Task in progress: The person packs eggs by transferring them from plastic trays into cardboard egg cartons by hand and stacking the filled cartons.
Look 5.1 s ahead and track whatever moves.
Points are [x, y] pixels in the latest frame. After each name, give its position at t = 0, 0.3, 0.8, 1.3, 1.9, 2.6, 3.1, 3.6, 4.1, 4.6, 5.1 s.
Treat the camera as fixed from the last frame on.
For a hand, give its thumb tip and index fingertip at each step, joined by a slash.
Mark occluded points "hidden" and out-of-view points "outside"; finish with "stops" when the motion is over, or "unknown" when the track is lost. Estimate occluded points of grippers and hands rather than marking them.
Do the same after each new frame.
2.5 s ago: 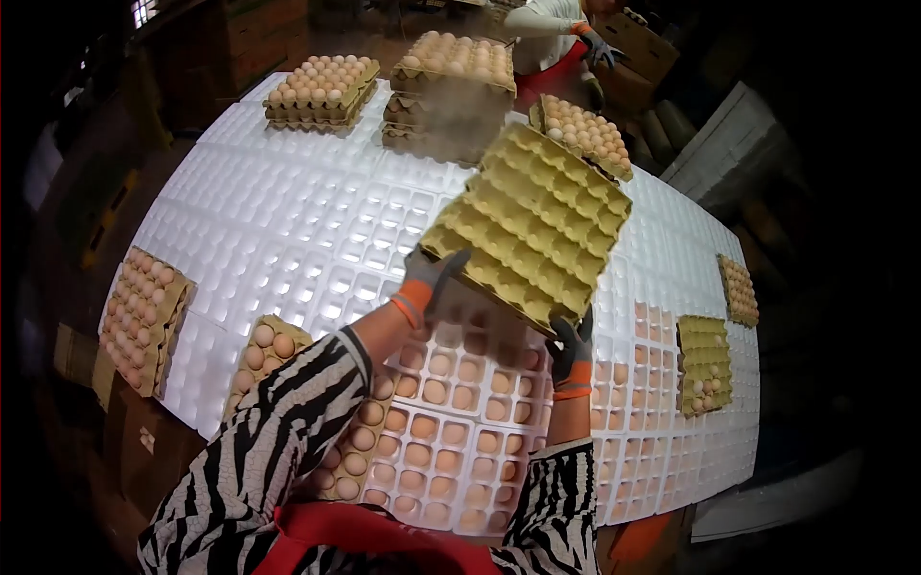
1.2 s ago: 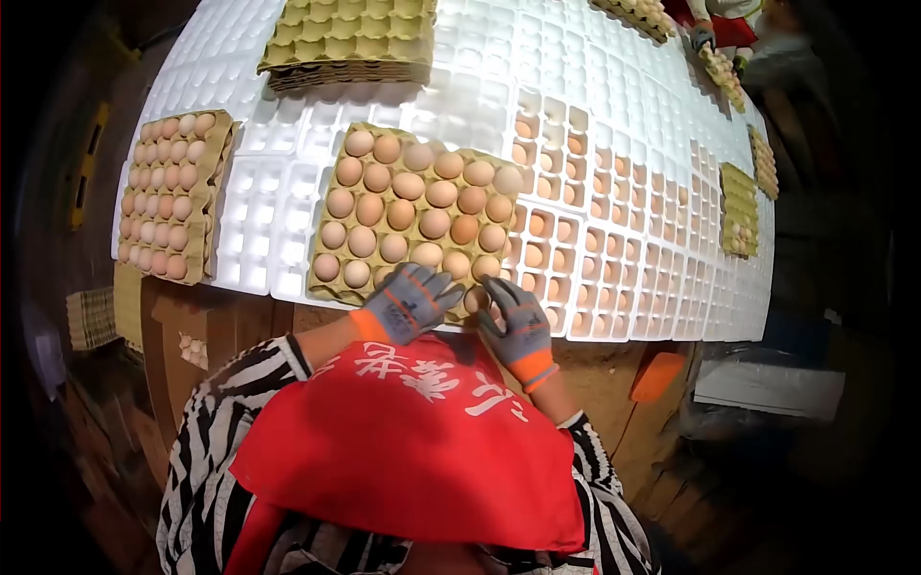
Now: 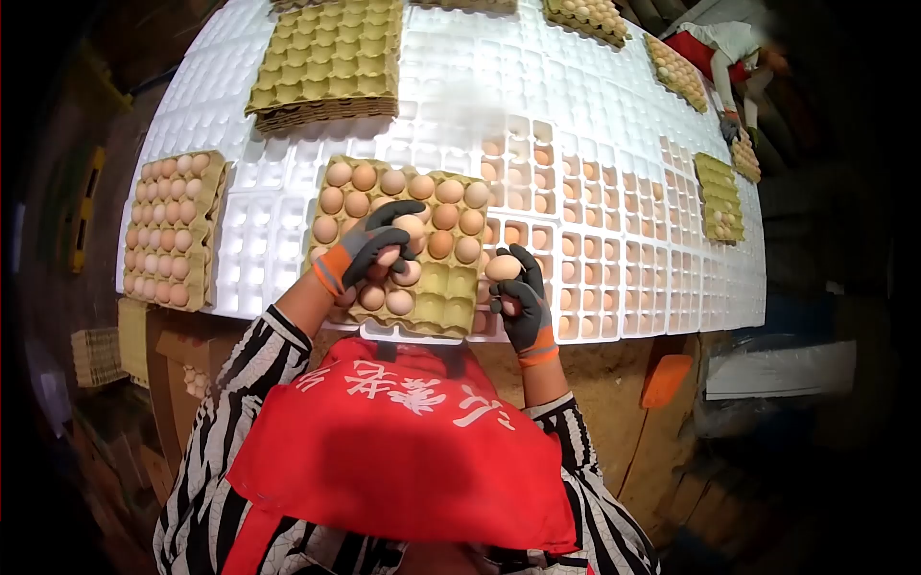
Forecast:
handful of brown eggs: [396, 244] [427, 228] [509, 195] [596, 154] [575, 150] stops
handful of brown eggs: [504, 277] [473, 246] [579, 210] [636, 160] [661, 168] [652, 184] hidden hidden hidden hidden hidden
handful of brown eggs: hidden hidden hidden hidden hidden [399, 283] [399, 283] [377, 298] [365, 284] [397, 200] [421, 201]
handful of brown eggs: hidden hidden hidden hidden hidden hidden hidden [421, 270] [493, 244] [524, 195] [491, 187]
left hand: [419, 239]/[427, 218] [431, 249]/[439, 233] [536, 205]/[527, 176] [613, 159]/[605, 146] [579, 126]/[582, 110] [393, 208]/[388, 179] [376, 260]/[374, 228] [394, 320]/[400, 299] [382, 263]/[383, 255] [415, 218]/[422, 188] [434, 219]/[432, 205]
right hand: [502, 279]/[504, 254] [470, 264]/[479, 231] [580, 219]/[581, 203] [636, 160]/[642, 153] [665, 165]/[664, 155] [655, 193]/[661, 188] [638, 196]/[643, 186] [434, 287]/[422, 260] [487, 228]/[473, 223] [514, 198]/[510, 176] [485, 204]/[487, 181]

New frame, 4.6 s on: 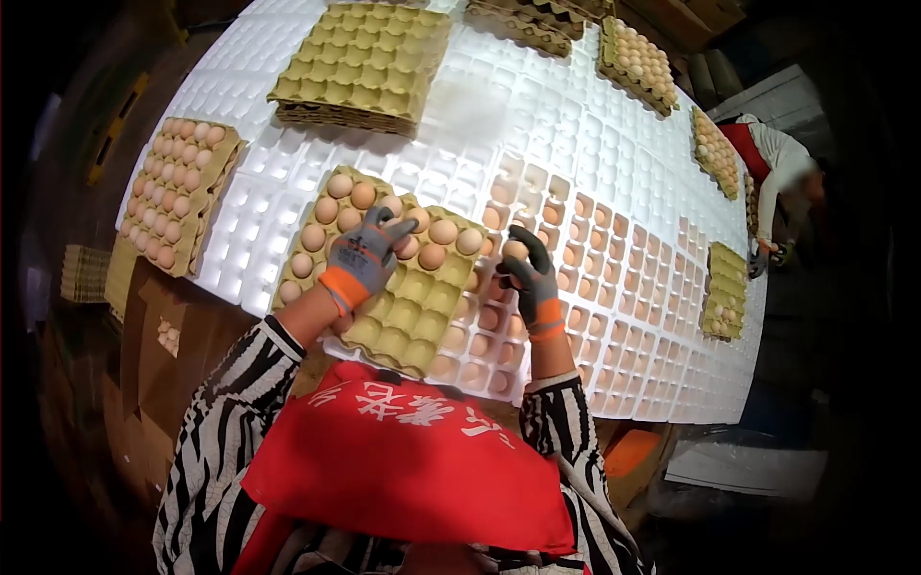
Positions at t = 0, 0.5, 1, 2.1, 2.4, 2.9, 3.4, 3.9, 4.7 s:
handful of brown eggs: [386, 230] [411, 235] [502, 216] [595, 175] [599, 187] stops
handful of brown eggs: [514, 257] [485, 238] [631, 250] [667, 220] [657, 213] hidden hidden hidden hidden
handful of brown eggs: hidden hidden hidden hidden hidden [350, 310] [313, 314] [299, 288] [352, 251]
handful of brown eggs: hidden hidden hidden hidden hidden [451, 231] [426, 240] [471, 231] [514, 265]
left hand: [398, 254]/[412, 225] [420, 256]/[422, 241] [514, 239]/[516, 206] [611, 170]/[608, 155] [601, 176]/[608, 159] [364, 250]/[369, 222] [343, 341]/[345, 311] [320, 301]/[327, 283] [373, 280]/[363, 245]
right hand: [503, 257]/[507, 232] [474, 255]/[484, 231] [624, 252]/[632, 238] [674, 216]/[678, 205] [645, 232]/[648, 220] [516, 282]/[514, 261] [430, 249]/[441, 223] [472, 234]/[476, 205] [518, 268]/[512, 259]

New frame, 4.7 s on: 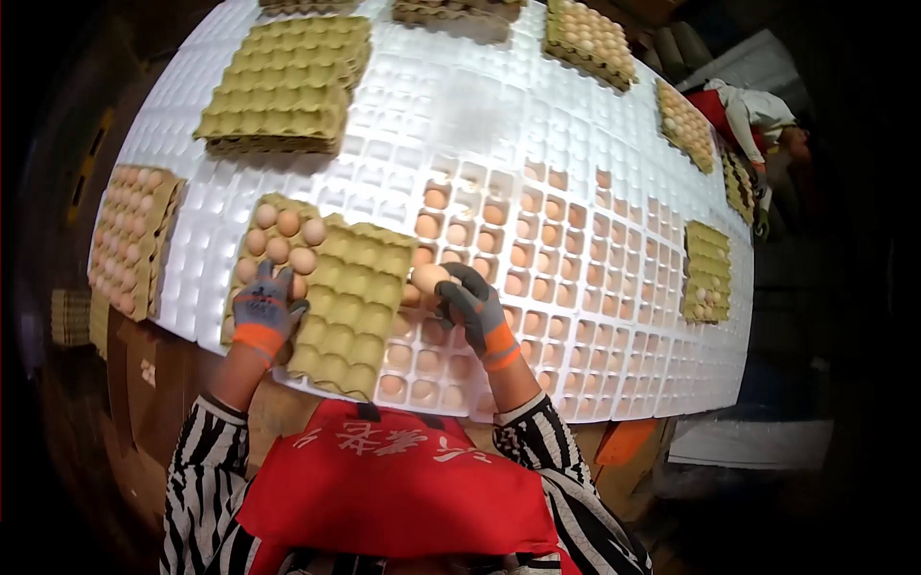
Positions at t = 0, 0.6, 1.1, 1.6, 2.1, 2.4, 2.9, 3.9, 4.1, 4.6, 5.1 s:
handful of brown eggs: [279, 282] [415, 230] [579, 179] [580, 178] hidden hidden hidden hidden hidden hidden hidden
handful of brown eggs: [432, 282] [648, 204] [650, 205] [635, 200] hidden hidden hidden hidden hidden hidden hidden
handful of brown eggs: hidden hidden hidden hidden hidden [256, 306] [242, 285] [270, 246] [187, 253] [259, 215] [260, 214]
handful of brown eggs: hidden hidden hidden hidden hidden [311, 232] [304, 237] [320, 207] [296, 218] [300, 214] [353, 180]
left hand: [302, 309]/[288, 274] [431, 242]/[424, 212] [595, 185]/[595, 171] [575, 168]/[587, 144] [358, 218]/[345, 187] [230, 298]/[217, 275] [263, 307]/[254, 276] [270, 249]/[274, 231] [180, 238]/[201, 223] [270, 222]/[258, 207] [272, 213]/[259, 204]
right hand: [443, 283]/[439, 272] [643, 205]/[648, 199] [656, 192]/[654, 184] [636, 200]/[635, 185] [554, 150]/[552, 133] [529, 143]/[531, 126] [302, 230]/[304, 205] [299, 227]/[304, 196] [288, 242]/[295, 211] [290, 230]/[299, 212] [325, 201]/[333, 178]

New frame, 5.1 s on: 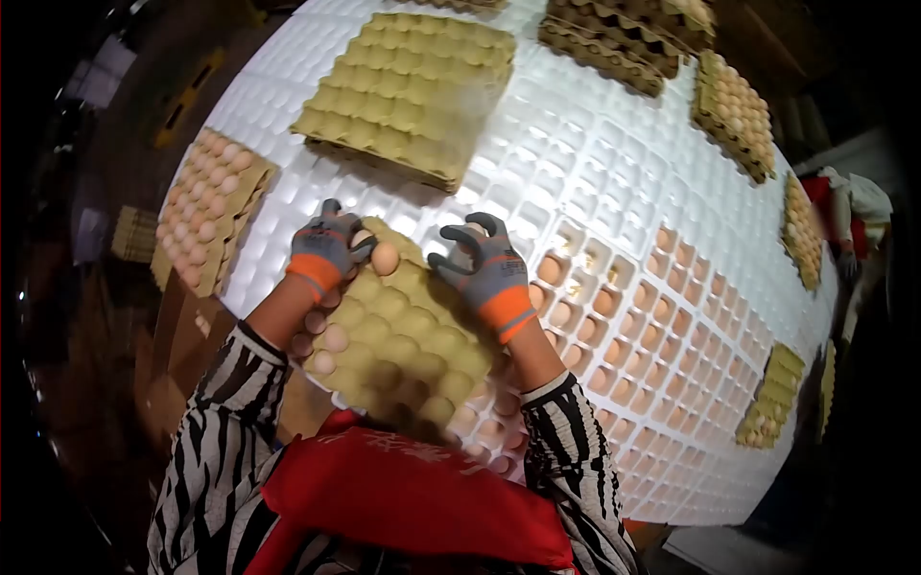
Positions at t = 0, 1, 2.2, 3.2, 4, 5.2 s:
handful of brown eggs: [355, 240] [355, 243] [545, 155] stops
handful of brown eggs: [469, 240] [393, 244] [353, 212] stops
handful of brown eggs: hidden [312, 332] hidden [295, 336] [253, 316] [532, 184]
handful of brown eggs: hidden hidden hidden [321, 269] [316, 339] [614, 226]
left hand: [369, 246]/[357, 228] [360, 258]/[354, 229] [525, 123]/[530, 100] [307, 348]/[299, 320] [261, 323]/[259, 308] [541, 166]/[546, 144]
right hand: [432, 262]/[448, 234] [374, 269]/[399, 246] [647, 195]/[650, 177] [336, 275]/[321, 253] [329, 337]/[327, 310] [622, 210]/[623, 198]

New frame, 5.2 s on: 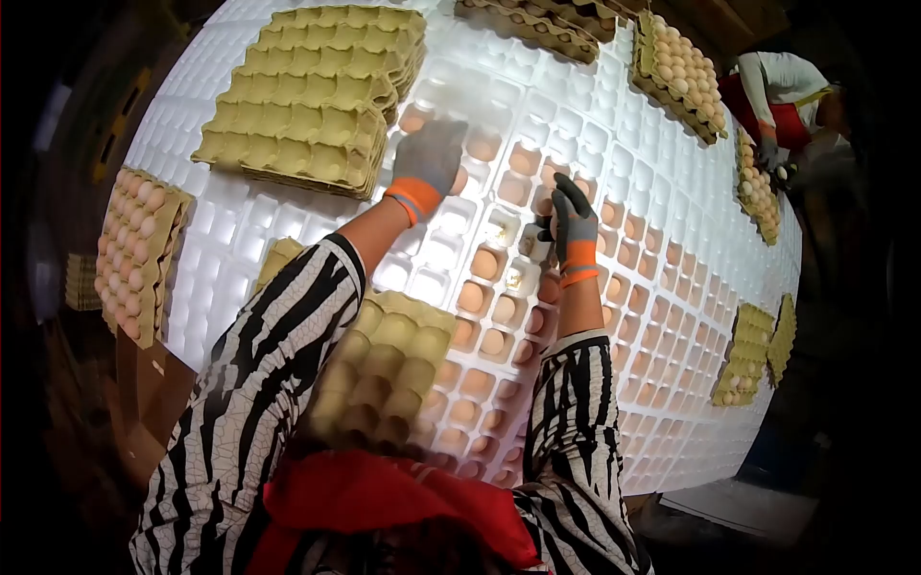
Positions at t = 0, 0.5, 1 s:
handful of brown eggs: [551, 208] [515, 201] hidden
left hand: [460, 154]/[464, 128] [298, 293]/[301, 259] [210, 385]/[201, 364]
right hand: [558, 191]/[558, 177] [505, 200]/[517, 176] [456, 173]/[470, 151]

